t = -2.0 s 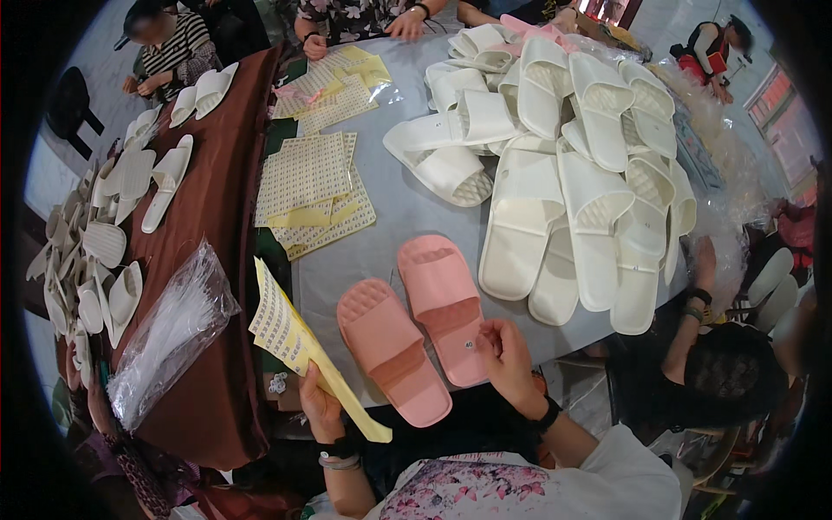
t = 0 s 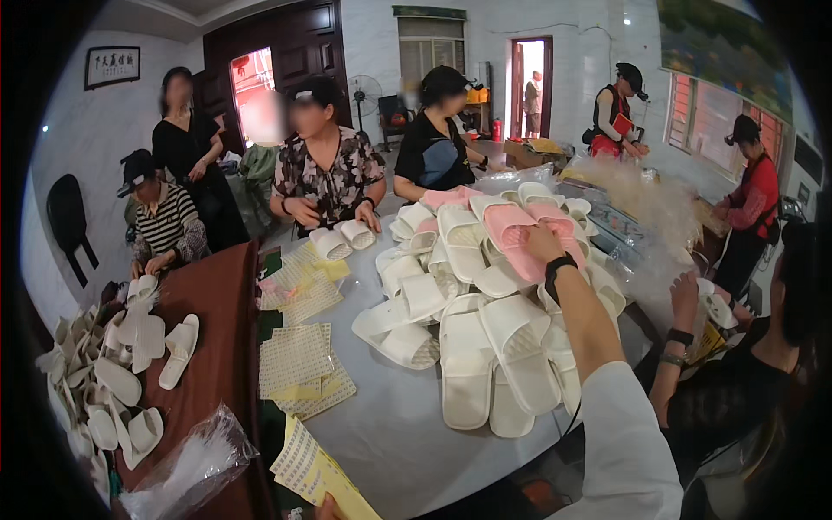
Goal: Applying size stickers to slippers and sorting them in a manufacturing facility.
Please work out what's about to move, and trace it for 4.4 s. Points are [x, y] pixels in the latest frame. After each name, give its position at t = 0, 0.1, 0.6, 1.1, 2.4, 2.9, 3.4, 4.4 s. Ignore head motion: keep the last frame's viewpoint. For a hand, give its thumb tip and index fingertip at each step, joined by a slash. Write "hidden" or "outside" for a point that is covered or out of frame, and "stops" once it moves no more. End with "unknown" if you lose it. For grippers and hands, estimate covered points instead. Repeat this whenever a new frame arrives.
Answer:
yellow size sticker sheets: [316, 474] [322, 475] [325, 481] [321, 475] [374, 478] [378, 473] [367, 472] outside
pink slipper: [514, 240] [520, 242] [506, 260] stops
white slipper: [143, 435] [143, 435] [143, 435] [143, 435] [143, 435] [153, 416] [92, 300] [352, 425]
white slipper: hidden hidden hidden hidden [138, 422] [138, 422] [131, 352] hidden
left hand: [339, 502]/[344, 492] [333, 494]/[348, 489] [330, 495]/[342, 491] [331, 495]/[341, 489] [371, 490]/[372, 475] [373, 488]/[376, 474] [369, 488]/[368, 475] outside/[318, 500]
right hand: [525, 232]/[526, 230] [533, 235]/[532, 233] [508, 433]/[497, 397] [536, 364]/[516, 335] [184, 396]/[191, 397] [165, 387]/[175, 386] [138, 256]/[139, 265] [392, 362]/[393, 366]

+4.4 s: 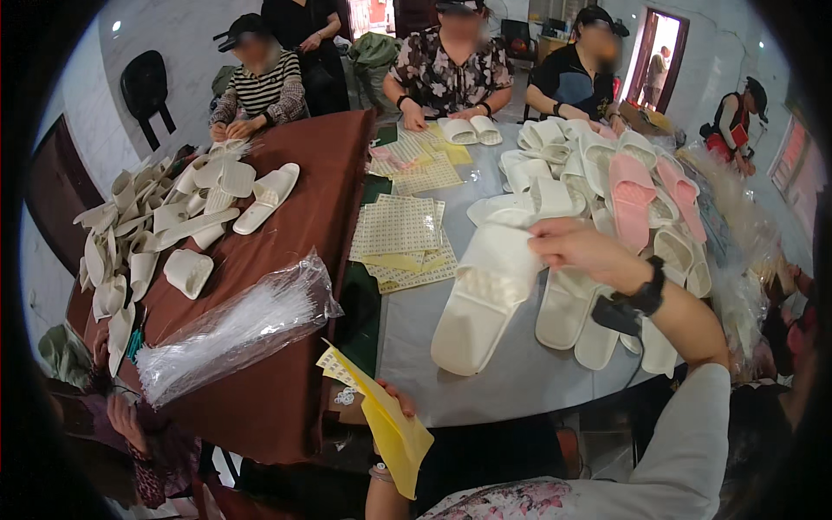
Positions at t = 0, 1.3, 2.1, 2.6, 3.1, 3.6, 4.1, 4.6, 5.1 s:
yellow size sticker sheets: [383, 419] [402, 348] [477, 380] [472, 388] [475, 387] [475, 384] [473, 378] stops
white slipper: [485, 296] [511, 336] [503, 298] stops
left hand: [366, 407]/[379, 382] [404, 377]/[401, 360] [453, 387]/[451, 382] [446, 395]/[445, 386] [450, 390]/[451, 383] [448, 392]/[447, 383] [448, 388]/[449, 383] [450, 388]/[449, 387] [452, 391]/[450, 390]
right hand: [533, 245]/[528, 251] [500, 313]/[477, 275] [518, 359]/[512, 347] [510, 361]/[506, 345] [513, 365]/[511, 345] [512, 363]/[509, 341] [511, 367]/[509, 345] [541, 360]/[540, 361] [525, 379]/[530, 373]

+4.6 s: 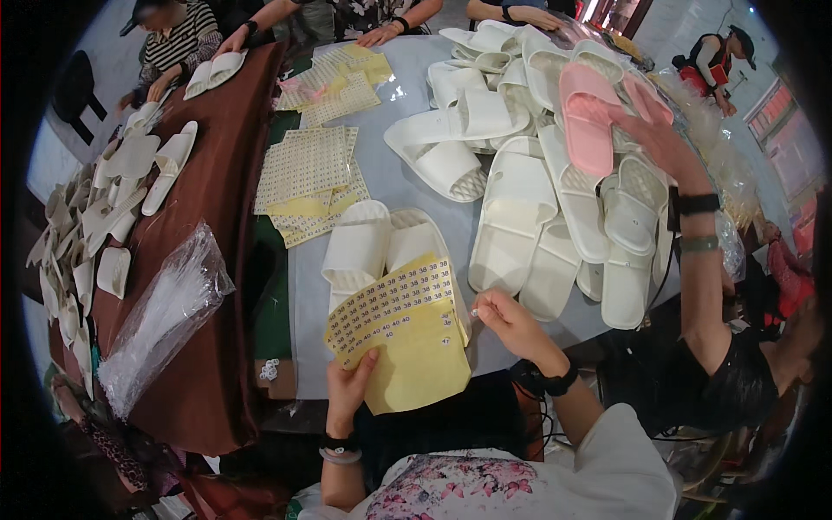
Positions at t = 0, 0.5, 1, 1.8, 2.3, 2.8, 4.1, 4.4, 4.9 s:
yellow size sticker sheets: [403, 333] [407, 336] [409, 337] [409, 337] [409, 337] [411, 350] stops
left hand: [373, 351]/[375, 348] [378, 353]/[378, 350] [380, 352]/[382, 349] [381, 351]/[382, 349] [381, 351]/[382, 347] [387, 358]/[386, 352] [387, 358]/[388, 340] stops
right hand: [477, 312]/[477, 311] [460, 335]/[465, 326] [458, 326]/[466, 320] [463, 333]/[468, 326] [458, 328]/[466, 318] [442, 335]/[444, 328] [415, 349]/[411, 343] stops

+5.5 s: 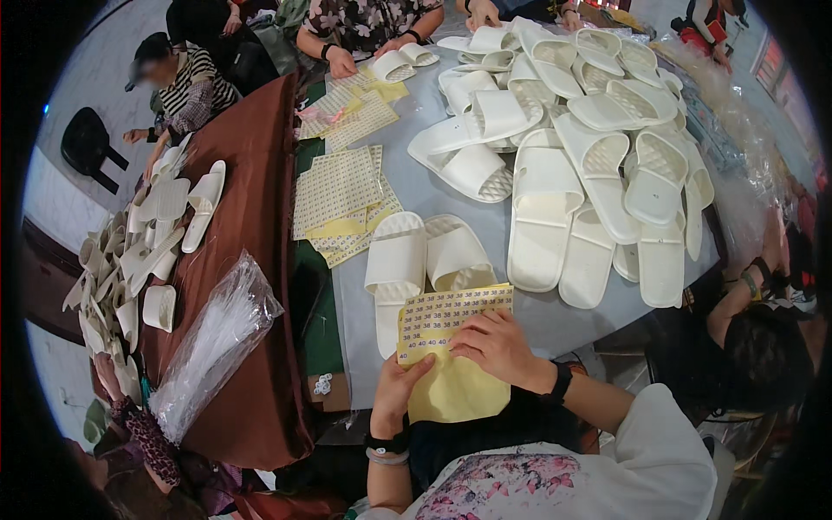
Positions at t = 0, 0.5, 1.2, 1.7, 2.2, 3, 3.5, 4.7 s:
yellow size sticker sheets: [452, 351] [395, 371] [326, 386] [328, 382] [333, 380] [333, 386] [334, 388] [357, 343]
white slipper: [459, 257] [459, 257] [459, 257] [459, 257] [471, 288] [441, 251] [481, 257] [401, 240]
white slipper: [395, 273] [395, 273] [395, 273] [395, 273] [395, 273] [384, 296] [416, 285] [469, 262]
left hand: [432, 358]/[432, 346] [370, 373]/[370, 354] [323, 371]/[349, 348] [327, 362]/[353, 340] [329, 370]/[353, 346] [323, 377]/[355, 349] [325, 378]/[354, 351] [367, 360]/[375, 357]
right hand: [457, 353]/[461, 346] [515, 308]/[521, 301] [484, 324]/[486, 316] [489, 317]/[486, 304] [469, 269]/[445, 233] [451, 200]/[422, 144] [494, 240]/[463, 196] [423, 207]/[435, 201]

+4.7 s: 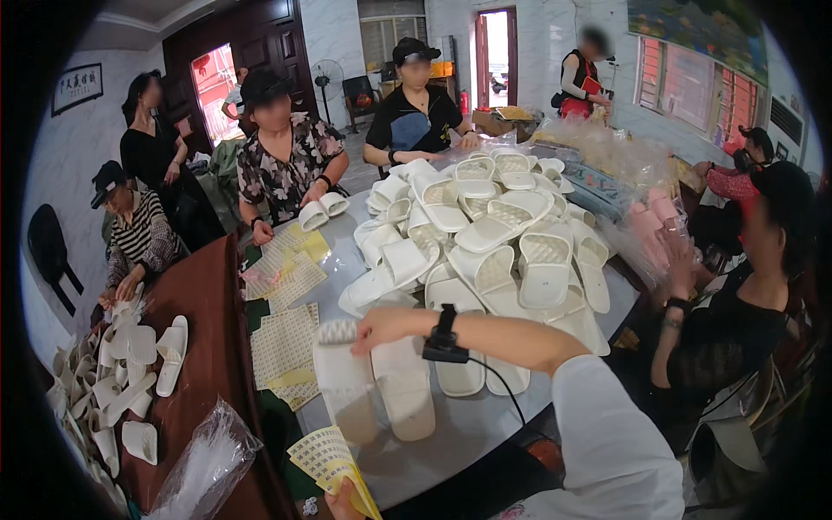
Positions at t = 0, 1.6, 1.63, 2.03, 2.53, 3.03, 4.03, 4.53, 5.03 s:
yellow size sticker sheets: [331, 471] [390, 455] [394, 454] [403, 446] [392, 445] [395, 444] [391, 446] [397, 456] [388, 447]
white slipper: hidden [129, 448] [129, 448] [136, 444] [156, 352] [248, 292] [266, 336] stops
white slipper: hidden [115, 400] [115, 400] [115, 400] [135, 349] [160, 336] [218, 308] [252, 300] [252, 300]
white slipper: hidden hidden hidden hidden hidden hidden [124, 357] [124, 357] [108, 350]
left hand: [343, 483]/[351, 480] [367, 467]/[369, 455] [371, 465]/[373, 454] [386, 458]/[383, 448] [380, 458]/[376, 450] [383, 461]/[378, 450] [384, 465]/[380, 455] [385, 463]/[382, 454] [374, 464]/[369, 456]
right hand: [357, 351]/[366, 344] [238, 343]/[228, 340] [228, 360]/[219, 359] [152, 414]/[163, 415] [181, 327]/[182, 326] [220, 301]/[223, 286] [239, 280]/[232, 279] [179, 400]/[143, 392] [122, 337]/[112, 330]

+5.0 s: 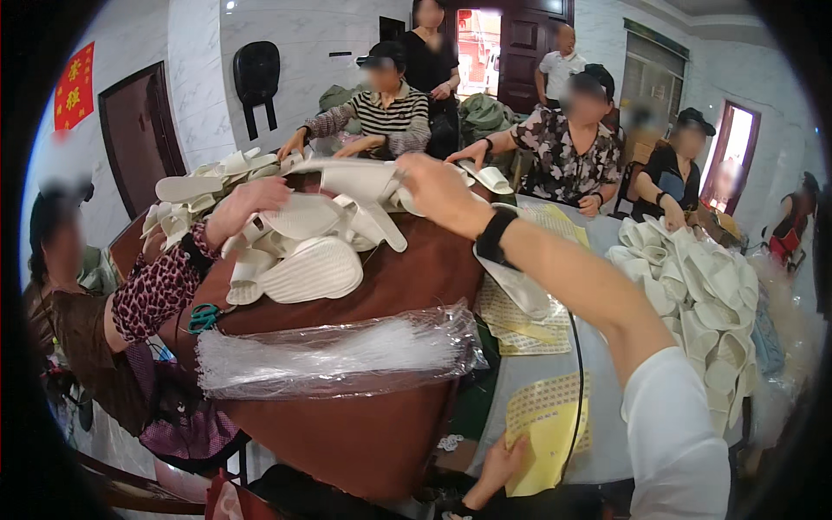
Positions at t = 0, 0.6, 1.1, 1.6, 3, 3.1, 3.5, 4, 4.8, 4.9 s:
yellow size sticker sheets: [546, 432] [525, 432] [487, 438] [533, 439] [556, 430] [556, 430] [556, 428] [564, 428] stops
white slipper: [354, 179] [580, 139] [604, 396] [593, 400] [597, 384] stops
white slipper: [370, 221] [564, 278] [593, 429] [619, 368] stops
left hand: [523, 438]/[520, 429] [500, 447]/[499, 437] [471, 454]/[464, 439] [514, 454]/[508, 443] [536, 435]/[532, 431] stops
right hand: [408, 181]/[399, 168] [638, 196]/[641, 170] [615, 406]/[615, 389] [590, 425]/[617, 391] [596, 448]/[599, 437] [599, 449]/[603, 438] [600, 450]/[601, 444] [597, 450]/[602, 446] [574, 455]/[581, 451] [573, 457]/[580, 453]

